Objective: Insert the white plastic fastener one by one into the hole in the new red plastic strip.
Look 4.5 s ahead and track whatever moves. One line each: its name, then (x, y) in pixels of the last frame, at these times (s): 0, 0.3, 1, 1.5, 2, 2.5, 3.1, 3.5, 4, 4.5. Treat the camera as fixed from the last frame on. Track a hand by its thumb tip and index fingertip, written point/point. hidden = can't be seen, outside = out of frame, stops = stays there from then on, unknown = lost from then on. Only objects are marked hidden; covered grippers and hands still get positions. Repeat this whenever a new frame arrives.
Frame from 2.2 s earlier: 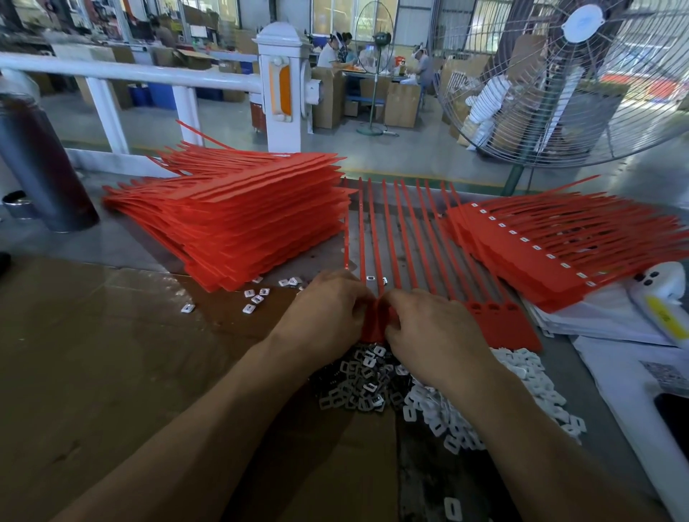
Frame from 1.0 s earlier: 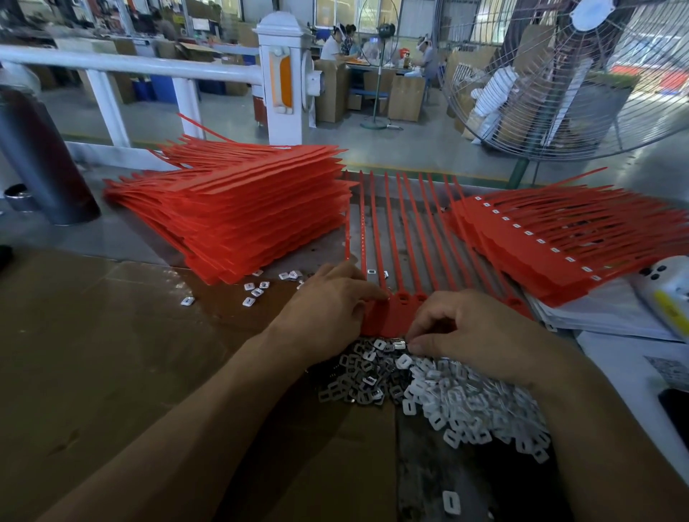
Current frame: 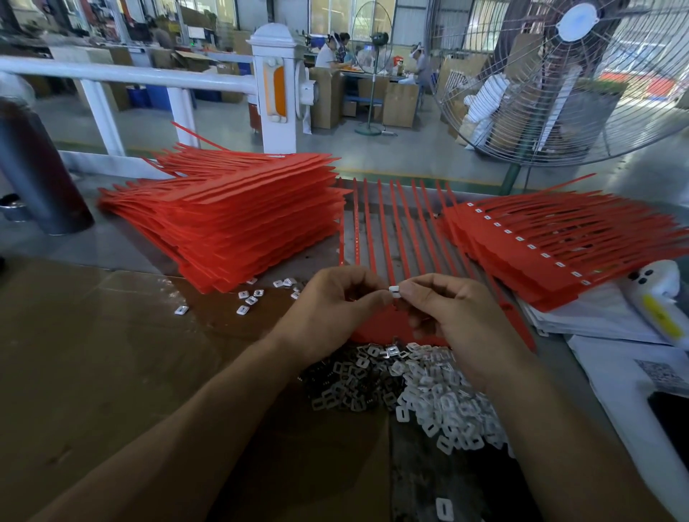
white plastic fastener: (394, 290) (391, 284) (387, 283) (407, 283) (408, 294) (398, 302) stops
left hand: (392, 291)/(390, 301) (389, 286)/(385, 298) (384, 287)/(385, 298) (364, 280)/(373, 283) (360, 299)/(363, 287) stops
right hand: (402, 283)/(391, 290) (398, 286)/(391, 278) (389, 286)/(384, 276) (411, 278)/(407, 271) (412, 289)/(406, 281) (401, 295)/(395, 288) (398, 294)/(393, 289) (396, 295)/(391, 291) (415, 299)/(404, 287) (411, 303)/(400, 294)

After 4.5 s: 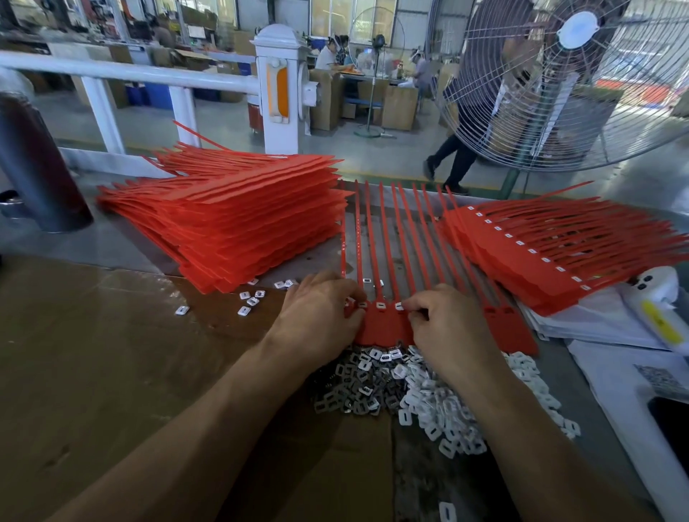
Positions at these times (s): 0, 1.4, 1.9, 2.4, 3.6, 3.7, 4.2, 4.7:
white plastic fastener: hidden hidden hidden (411, 345) (398, 293) (397, 290) (394, 281) (395, 279)
left hand: (365, 304)/(367, 291) (365, 306)/(368, 291) (364, 306)/(367, 290) (365, 306)/(368, 289) (402, 303)/(398, 291) (401, 297)/(396, 291) (385, 276)/(386, 293) (385, 277)/(387, 292)
right hand: (413, 307)/(401, 297) (409, 310)/(393, 297) (403, 338)/(405, 337) (405, 338)/(414, 345) (402, 278)/(393, 292) (405, 277)/(393, 293) (393, 285)/(390, 272) (394, 282)/(390, 265)

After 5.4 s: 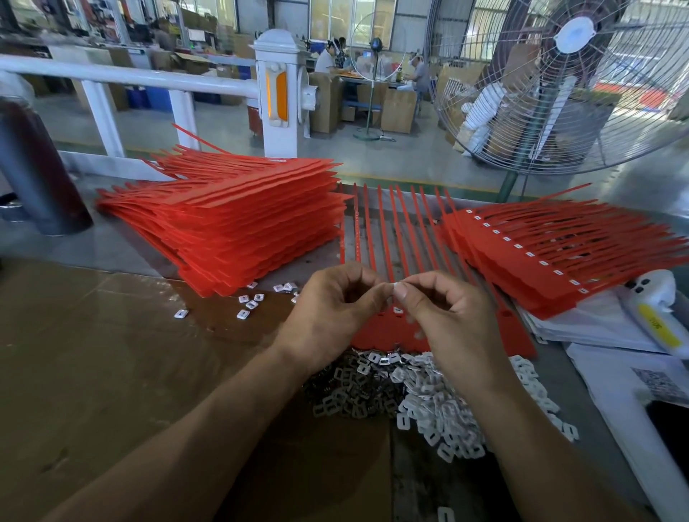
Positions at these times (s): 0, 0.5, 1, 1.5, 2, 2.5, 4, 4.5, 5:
white plastic fastener: (392, 287) (392, 288) (406, 285) (420, 293) (416, 307) stops
left hand: (390, 285)/(387, 298) (397, 300)/(398, 289) (383, 292)/(385, 280) (368, 310)/(366, 285) stops
right hand: (397, 285)/(392, 288) (400, 281)/(394, 288) (415, 277)/(409, 286) (428, 281)/(421, 292) (420, 296)/(425, 319) (418, 301)/(425, 321) (428, 313)/(413, 303) stops

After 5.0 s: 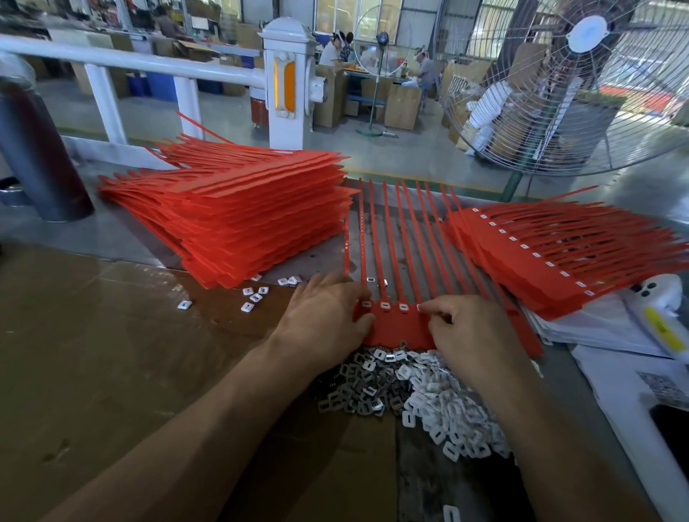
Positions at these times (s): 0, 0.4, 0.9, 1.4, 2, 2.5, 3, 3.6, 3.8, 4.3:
white plastic fastener: hidden hidden hidden hidden hidden hidden hidden (418, 354) (419, 324) (417, 309)
left hand: (375, 309)/(373, 284) (375, 309)/(373, 284) (374, 310)/(372, 283) (375, 309)/(371, 285) (376, 309)/(371, 285) (376, 307)/(372, 286) (383, 295)/(384, 290) (392, 300)/(394, 299) (402, 311)/(404, 305) (419, 318)/(415, 318)
right hand: (437, 311)/(418, 303) (434, 306)/(415, 303) (434, 314)/(417, 300) (430, 313)/(417, 316) (429, 310)/(415, 314) (423, 322)/(415, 308) (426, 376)/(417, 362) (420, 351)/(420, 354) (422, 317)/(418, 319) (427, 304)/(416, 304)

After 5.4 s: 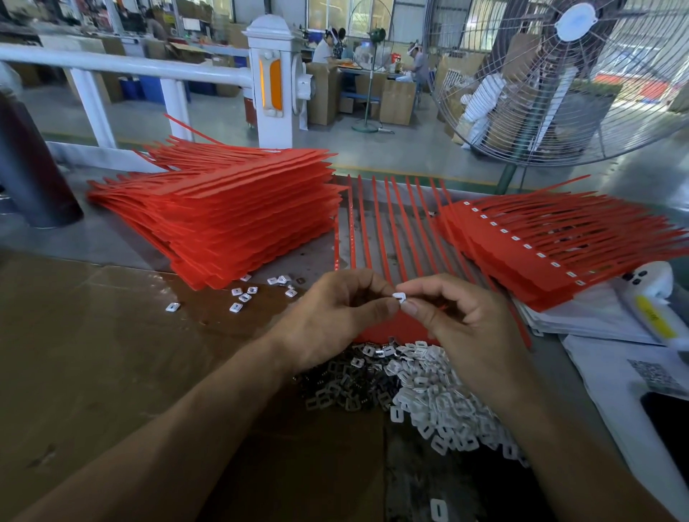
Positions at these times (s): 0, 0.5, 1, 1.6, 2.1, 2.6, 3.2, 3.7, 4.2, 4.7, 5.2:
white plastic fastener: (399, 297) (398, 291) (398, 292) (443, 294) (431, 300) (429, 302) stops
left hand: (396, 303)/(395, 308) (401, 300)/(398, 306) (401, 301)/(397, 310) (372, 296)/(373, 282) (372, 303)/(371, 294) (375, 306)/(371, 292) stops
right hand: (402, 303)/(394, 288) (403, 294)/(401, 297) (404, 292)/(400, 294) (448, 284)/(445, 294) (433, 287)/(436, 305) (432, 291)/(442, 309) (441, 295)/(432, 294) (445, 299)/(430, 292) (442, 303)/(427, 296) (445, 304)/(428, 294) (441, 308)/(424, 297)

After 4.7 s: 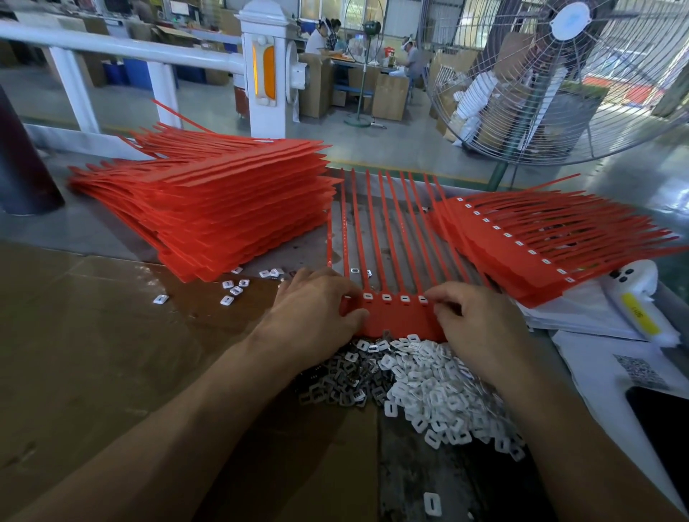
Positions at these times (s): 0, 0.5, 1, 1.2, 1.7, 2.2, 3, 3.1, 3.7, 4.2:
white plastic fastener: hidden hidden hidden hidden hidden hidden hidden (420, 347) (405, 301) (404, 292)
left hand: (370, 305)/(366, 288) (370, 306)/(364, 288) (370, 305)/(364, 287) (369, 305)/(365, 286) (371, 306)/(365, 283) (368, 305)/(364, 286) (365, 297)/(362, 285) (364, 293)/(363, 284) (408, 316)/(406, 294) (408, 305)/(406, 293)
right hand: (439, 299)/(422, 289) (435, 303)/(418, 292) (438, 304)/(421, 287) (438, 306)/(420, 287) (436, 306)/(425, 309) (430, 314)/(422, 315) (418, 354)/(417, 346) (417, 348)/(416, 346) (408, 295)/(402, 302) (414, 290)/(400, 295)

